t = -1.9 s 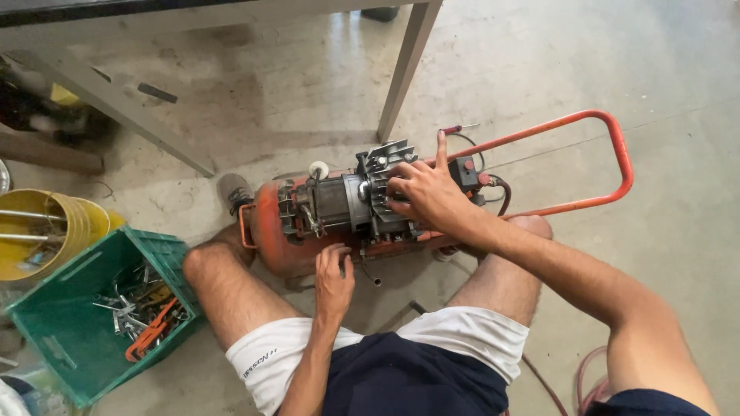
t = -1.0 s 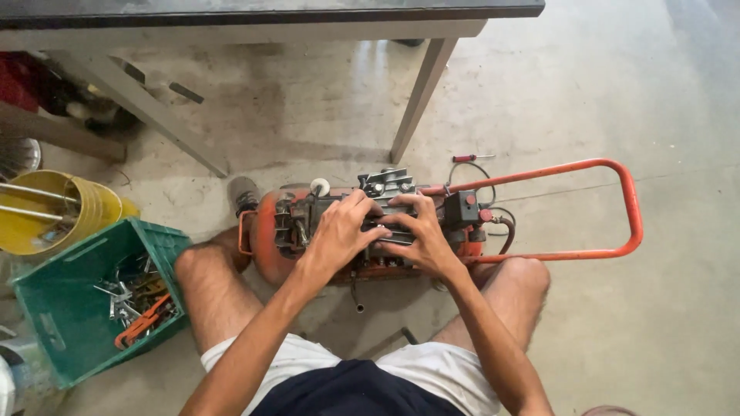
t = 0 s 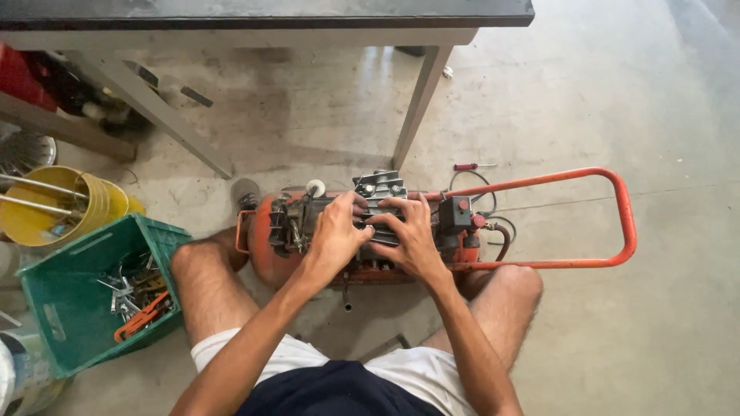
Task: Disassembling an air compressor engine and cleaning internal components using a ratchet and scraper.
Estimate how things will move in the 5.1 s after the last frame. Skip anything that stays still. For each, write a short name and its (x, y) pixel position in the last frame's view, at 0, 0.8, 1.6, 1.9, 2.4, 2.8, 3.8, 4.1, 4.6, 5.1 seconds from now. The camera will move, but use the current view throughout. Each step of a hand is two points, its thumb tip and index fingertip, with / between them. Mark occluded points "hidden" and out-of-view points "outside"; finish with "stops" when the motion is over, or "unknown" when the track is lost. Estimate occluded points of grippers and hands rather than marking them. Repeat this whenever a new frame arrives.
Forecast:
left hand: (370, 232)/(366, 210) (370, 233)/(362, 225) (365, 229)/(364, 225) (362, 231)/(359, 221) (368, 234)/(359, 223) (373, 231)/(359, 224) (371, 230)/(360, 222) (368, 227)/(362, 221) (362, 219)/(364, 213) (368, 207)/(367, 211)
right hand: (367, 245)/(371, 221) (369, 248)/(398, 208) (374, 246)/(399, 208) (376, 247)/(400, 207) (375, 248)/(401, 199) (392, 245)/(408, 196) (409, 230)/(408, 221) (405, 225)/(399, 225) (404, 225)/(399, 221) (402, 222)/(399, 218)

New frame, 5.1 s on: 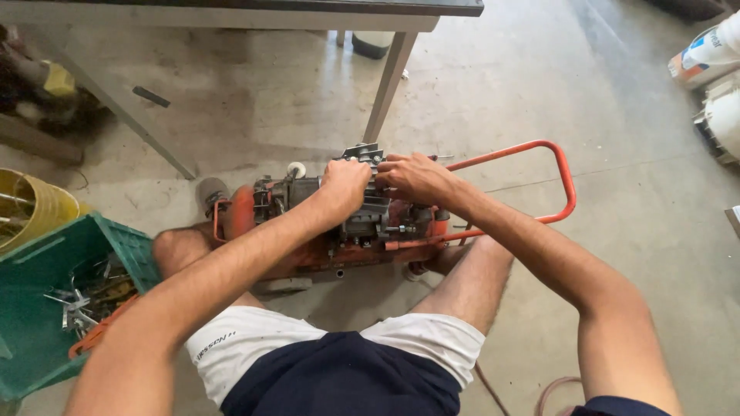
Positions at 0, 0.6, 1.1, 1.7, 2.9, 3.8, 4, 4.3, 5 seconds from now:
left hand: (355, 182)/(354, 186) (350, 185)/(355, 185) (351, 192)/(352, 190) (288, 222)/(285, 210) (273, 239)/(270, 223) (277, 242)/(274, 226) (276, 242)/(272, 226) stops
right hand: (390, 190)/(387, 187) (386, 188)/(384, 185) (392, 195)/(390, 189) (363, 165)/(363, 159) (364, 161)/(368, 152) (390, 163)/(392, 159) stops

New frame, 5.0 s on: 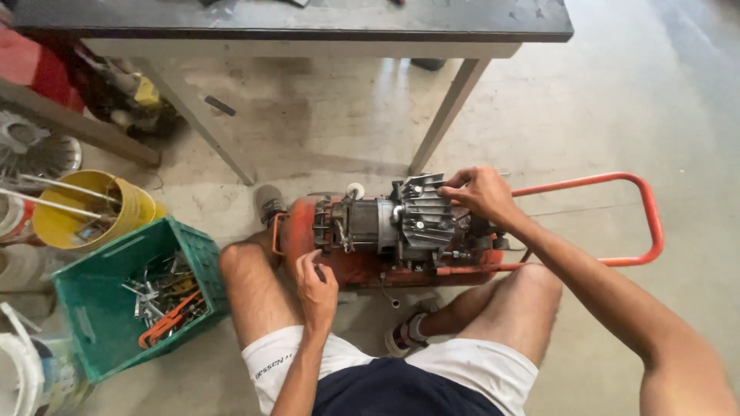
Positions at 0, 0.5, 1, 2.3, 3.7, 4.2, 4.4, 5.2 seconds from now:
left hand: (321, 267)/(321, 250) (323, 265)/(322, 249) (320, 266)/(320, 249) (318, 266)/(318, 249) (319, 266)/(320, 250) (318, 266)/(318, 248) (318, 266)/(317, 248) (389, 249)/(388, 240)
right hand: (442, 193)/(447, 190) (432, 222)/(429, 215) (425, 227)/(432, 218) (422, 222)/(427, 216) (428, 230)/(432, 218) (428, 227)/(429, 217) (425, 226)/(428, 215) (464, 236)/(461, 227)

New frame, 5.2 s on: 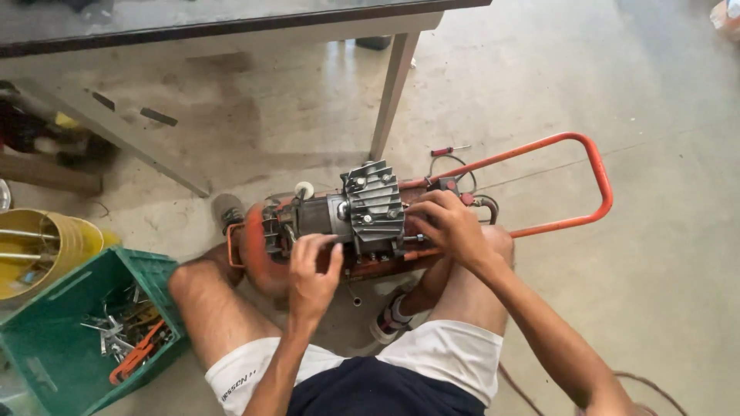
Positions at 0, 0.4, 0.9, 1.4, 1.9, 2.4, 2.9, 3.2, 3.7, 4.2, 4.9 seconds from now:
left hand: (338, 246)/(336, 237) (371, 222)/(359, 221) (362, 231)/(360, 223) (325, 250)/(324, 241) (268, 289)/(260, 275) (253, 293)/(238, 282) (257, 287)/(244, 277) (311, 268)/(282, 246) (368, 256)/(347, 193) (370, 242)/(355, 197) (367, 245)/(355, 198)
right hand: (413, 222)/(408, 213) (403, 214)/(400, 216) (402, 219)/(399, 215) (378, 223)/(380, 216) (373, 203)/(371, 194) (374, 184)/(376, 178) (363, 198)/(363, 185) (418, 210)/(416, 160) (390, 252)/(385, 204) (390, 235)/(382, 195) (390, 235)/(386, 191)

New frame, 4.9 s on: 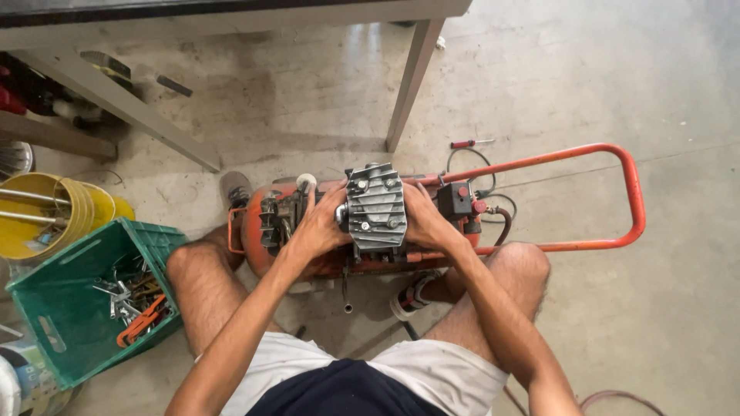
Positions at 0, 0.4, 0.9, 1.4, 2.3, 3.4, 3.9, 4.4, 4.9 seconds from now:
left hand: (362, 242)/(354, 190) (366, 263)/(344, 179) (368, 252)/(352, 177) (364, 188)/(359, 183) (354, 190)/(349, 187) (351, 187)/(352, 182) (356, 186)/(353, 183) (363, 221)/(358, 216) (359, 223)/(355, 217)
right hand: (388, 234)/(388, 186) (384, 259)/(393, 182) (384, 247)/(396, 172) (407, 230)/(410, 175) (416, 223)/(413, 186) (417, 223)/(411, 191) (415, 221)/(408, 192) (419, 194)/(417, 185) (390, 181)/(387, 178)

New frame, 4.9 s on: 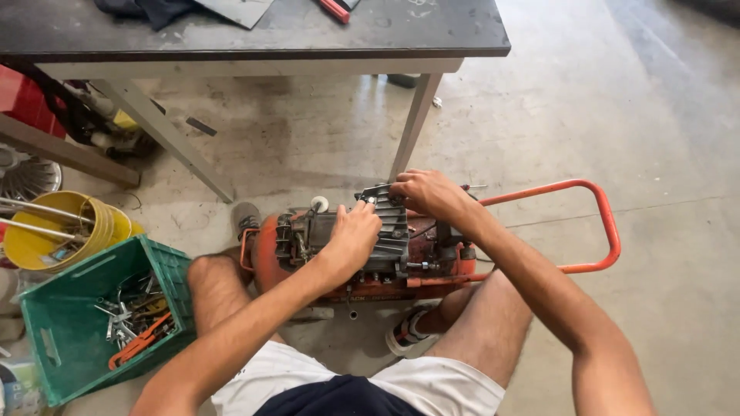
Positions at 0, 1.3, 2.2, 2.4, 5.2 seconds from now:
left hand: (373, 237)/(370, 231) (364, 235)/(373, 231) (254, 379)/(246, 364) (243, 399)/(221, 385) (173, 63)/(181, 61)
right hand: (403, 199)/(400, 197) (402, 217)/(402, 212) (431, 237)/(423, 226) (437, 233)/(423, 220) (468, 154)/(474, 151)

